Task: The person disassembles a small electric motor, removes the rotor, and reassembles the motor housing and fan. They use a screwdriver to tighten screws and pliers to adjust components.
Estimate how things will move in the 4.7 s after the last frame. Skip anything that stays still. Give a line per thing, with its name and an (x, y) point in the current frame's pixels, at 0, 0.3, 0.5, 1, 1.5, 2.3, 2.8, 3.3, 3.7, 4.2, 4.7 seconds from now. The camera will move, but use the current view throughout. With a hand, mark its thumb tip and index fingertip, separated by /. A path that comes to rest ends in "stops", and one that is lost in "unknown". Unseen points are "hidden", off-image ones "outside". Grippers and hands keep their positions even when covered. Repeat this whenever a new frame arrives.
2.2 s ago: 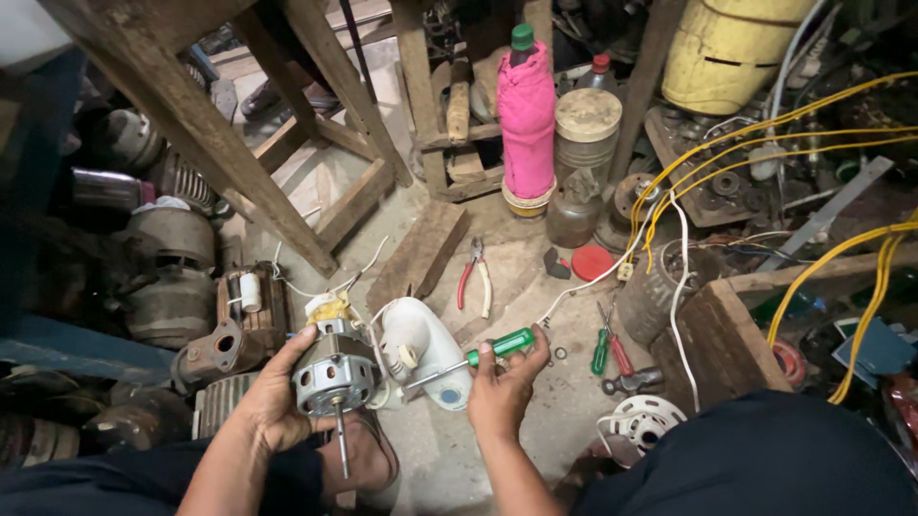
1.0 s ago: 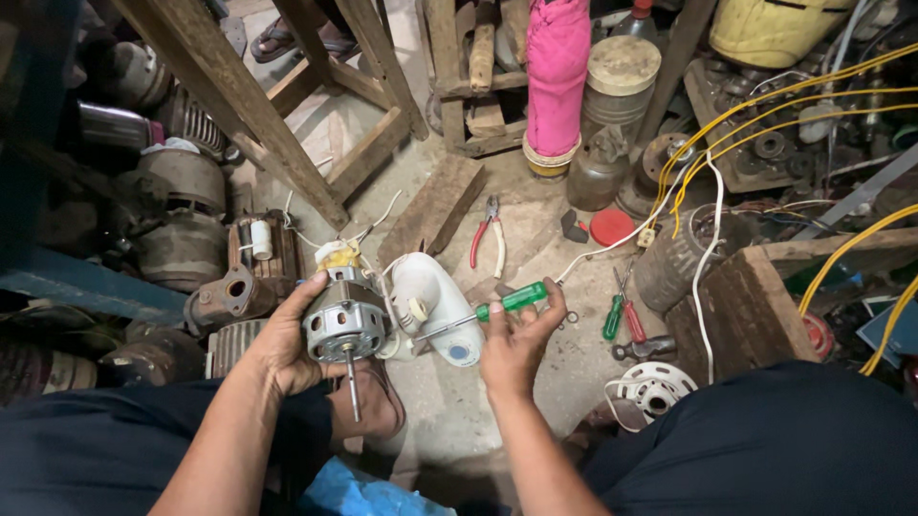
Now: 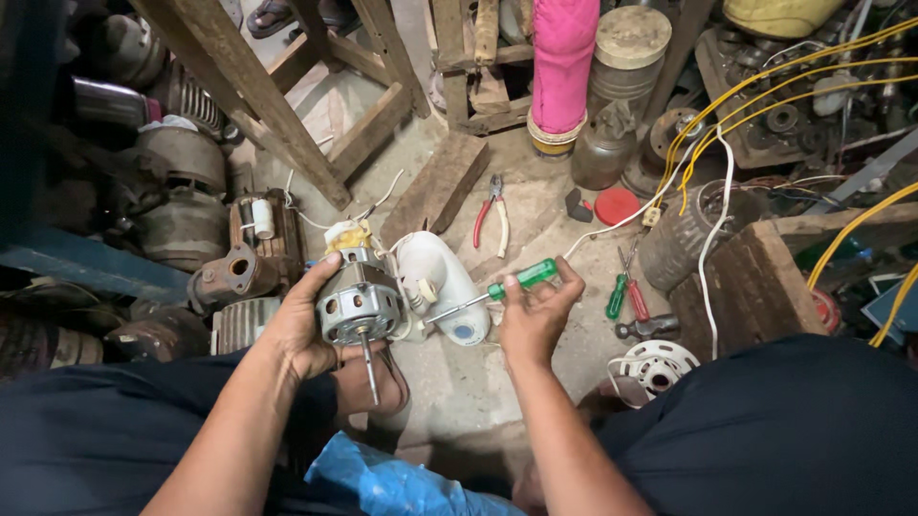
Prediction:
metal fan motor with white plastic neck: (359, 301) (358, 299) (359, 300) (356, 302) (365, 301) (358, 301) (362, 301) (371, 305) (387, 307) (409, 312) (447, 315)
large green-handled screwdriver: (501, 290) (499, 288) (498, 284) (498, 288) (504, 288) (497, 286) (497, 282) (511, 289) (537, 358) (501, 367) (501, 367)
left hand: (332, 257)/(370, 270) (330, 256)/(370, 270) (330, 257)/(371, 270) (329, 256)/(369, 271) (337, 257)/(375, 270) (328, 256)/(369, 269) (333, 258)/(374, 270) (344, 260)/(381, 274) (379, 272)/(403, 281) (416, 312)/(438, 293) (438, 307)/(430, 278)
right hand: (506, 280)/(556, 261) (510, 276)/(554, 257) (515, 273)/(554, 256) (514, 271)/(553, 256) (516, 271)/(557, 258) (509, 274)/(551, 257) (495, 276)/(553, 250) (501, 283)/(562, 260) (536, 324)/(570, 319) (493, 238)/(488, 232) (512, 242)/(502, 233)

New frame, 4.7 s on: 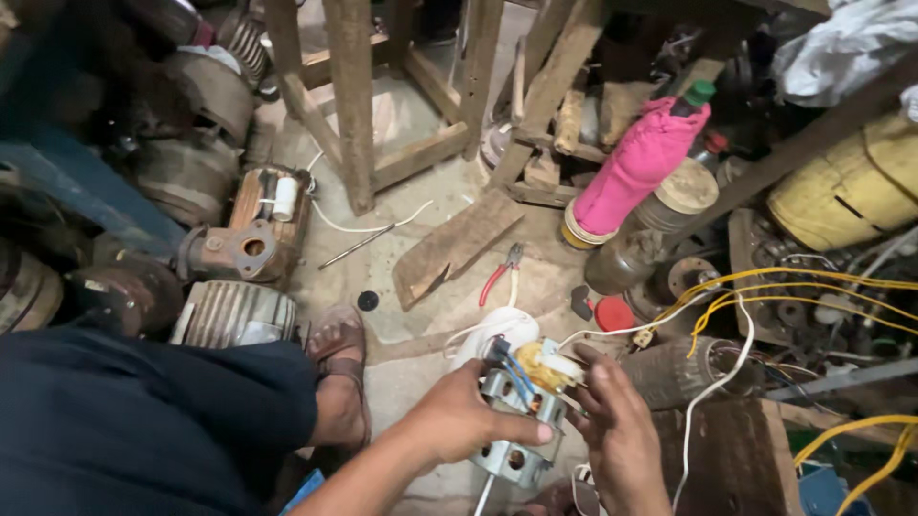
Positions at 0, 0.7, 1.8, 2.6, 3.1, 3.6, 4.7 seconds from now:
metal fan motor with white plastic neck: (519, 423) (551, 430) (527, 426) (451, 379) (482, 398) (476, 396) (474, 394)
left hand: (546, 433)/(508, 375) (549, 418)/(521, 370) (472, 398)/(475, 388) (442, 408)/(467, 318) (442, 416)/(482, 334) (439, 416)/(472, 329) (460, 457)/(483, 340)
right hand: (604, 375)/(582, 352) (617, 377)/(577, 373) (567, 438)/(568, 417) (555, 409)/(521, 402) (597, 402)/(553, 391) (598, 398)/(555, 390) (582, 395)/(545, 386)

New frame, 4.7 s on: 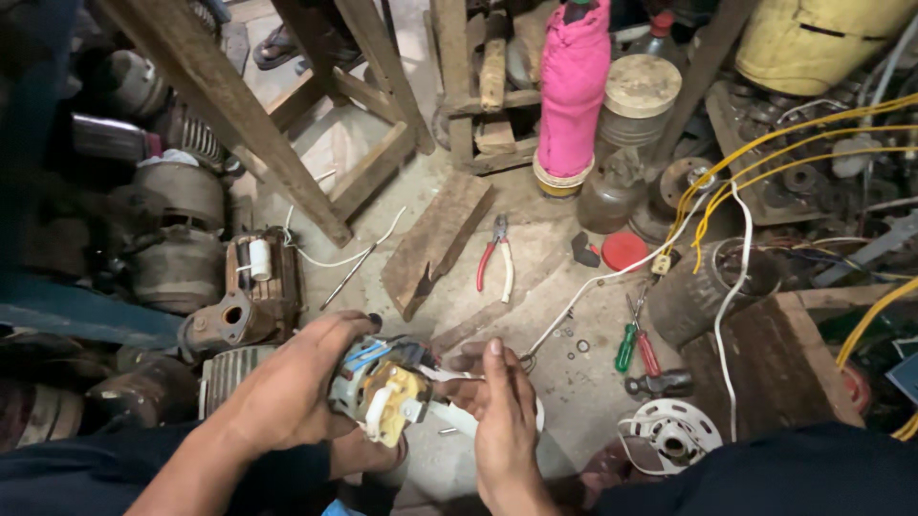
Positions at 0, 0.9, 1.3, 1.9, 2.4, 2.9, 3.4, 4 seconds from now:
metal fan motor with white plastic neck: (376, 384) (393, 349) (419, 364) (469, 371) (458, 410) (407, 391) (356, 342) (374, 330)
left hand: (373, 450)/(371, 329) (386, 411)/(352, 319) (394, 436)/(376, 313) (433, 432)/(424, 353) (439, 411)/(454, 411) (405, 390)/(418, 380) (354, 329)/(370, 322) (360, 322)/(376, 317)
right hand: (497, 348)/(465, 351) (510, 342)/(483, 343) (514, 329)/(492, 321) (529, 304)/(494, 299) (484, 332)/(472, 324) (478, 338)/(468, 350) (436, 405)/(442, 399) (498, 378)/(480, 428)

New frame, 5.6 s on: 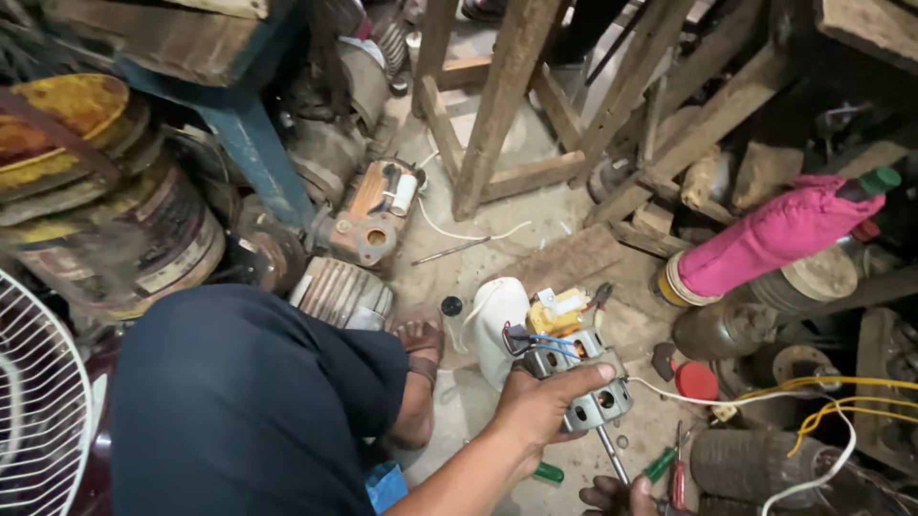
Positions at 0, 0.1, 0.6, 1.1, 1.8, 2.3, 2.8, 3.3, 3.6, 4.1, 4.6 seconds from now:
metal fan motor with white plastic neck: (577, 377) (575, 379) (574, 379) (555, 370) (563, 378) (555, 386) (546, 360) (544, 356) (547, 356) (533, 348) (539, 357)
round white slotted motor cover: outside outside outside outside outside outside (665, 508) (673, 431) (701, 397) (740, 503) outside
left hand: (606, 376)/(595, 368) (607, 377)/(596, 369) (607, 375)/(599, 369) (588, 371)/(579, 369) (575, 379)/(567, 369) (570, 379)/(554, 366) (560, 354)/(551, 354) (546, 344)/(545, 346) (557, 345)/(552, 353) (545, 338)/(549, 354) (557, 350)/(555, 362)

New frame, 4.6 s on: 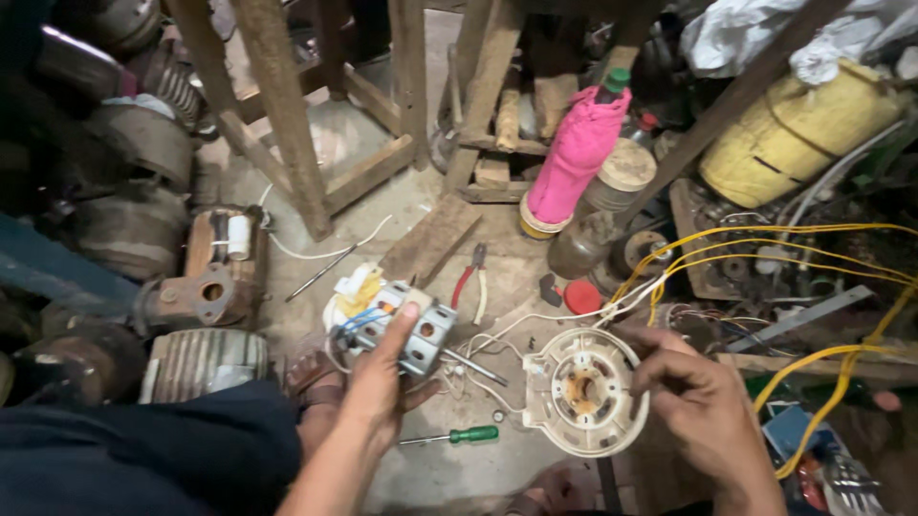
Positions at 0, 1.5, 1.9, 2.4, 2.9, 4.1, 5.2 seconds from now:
metal fan motor with white plastic neck: (402, 327) (392, 324) (395, 326) (408, 325) (447, 359) (350, 323) (362, 320)
round white slotted motor cover: (587, 390) (423, 403) (425, 398) (528, 414) (500, 380) (461, 344) (464, 333)
left hand: (409, 314)/(422, 324) (394, 308)/(413, 320) (394, 310)/(414, 324) (406, 311)/(425, 331) (459, 358)/(420, 358) (352, 317)/(335, 276) (361, 318)/(361, 279)
right hand: (655, 401)/(639, 390) (441, 447)/(450, 421) (429, 425)/(433, 393) (538, 437)/(533, 415) (496, 400)/(497, 388) (386, 400)/(450, 306) (376, 403)/(424, 297)

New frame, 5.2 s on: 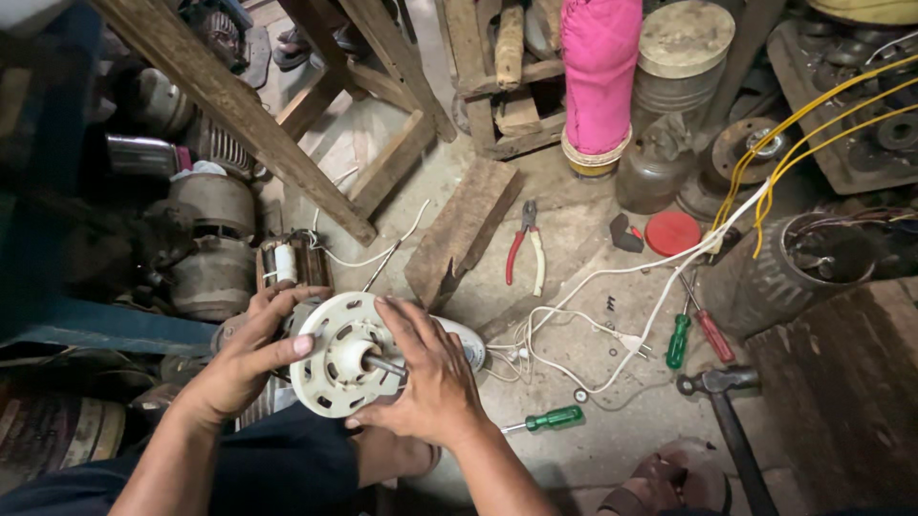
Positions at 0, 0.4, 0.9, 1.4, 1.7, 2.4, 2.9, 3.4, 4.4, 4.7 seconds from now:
round white slotted motor cover: (351, 355) (346, 353) (343, 359) (349, 356) (349, 355) (351, 354) (359, 343) (360, 339) stops
left hand: (306, 343)/(322, 295) (295, 331)/(320, 297) (295, 327)/(320, 298) (302, 335)/(320, 296) (302, 346)/(322, 295) (328, 343)/(305, 288) (335, 361)/(289, 303) (348, 356)/(296, 295) (354, 350)/(297, 291) (353, 348)/(299, 292)
right hand: (354, 428)/(384, 300) (344, 426)/(383, 296) (347, 429)/(375, 304) (350, 426)/(380, 301) (350, 428)/(377, 301) (351, 426)/(380, 300) (357, 413)/(389, 289) (359, 415)/(385, 292) (363, 407)/(385, 289) (359, 407)/(384, 289)

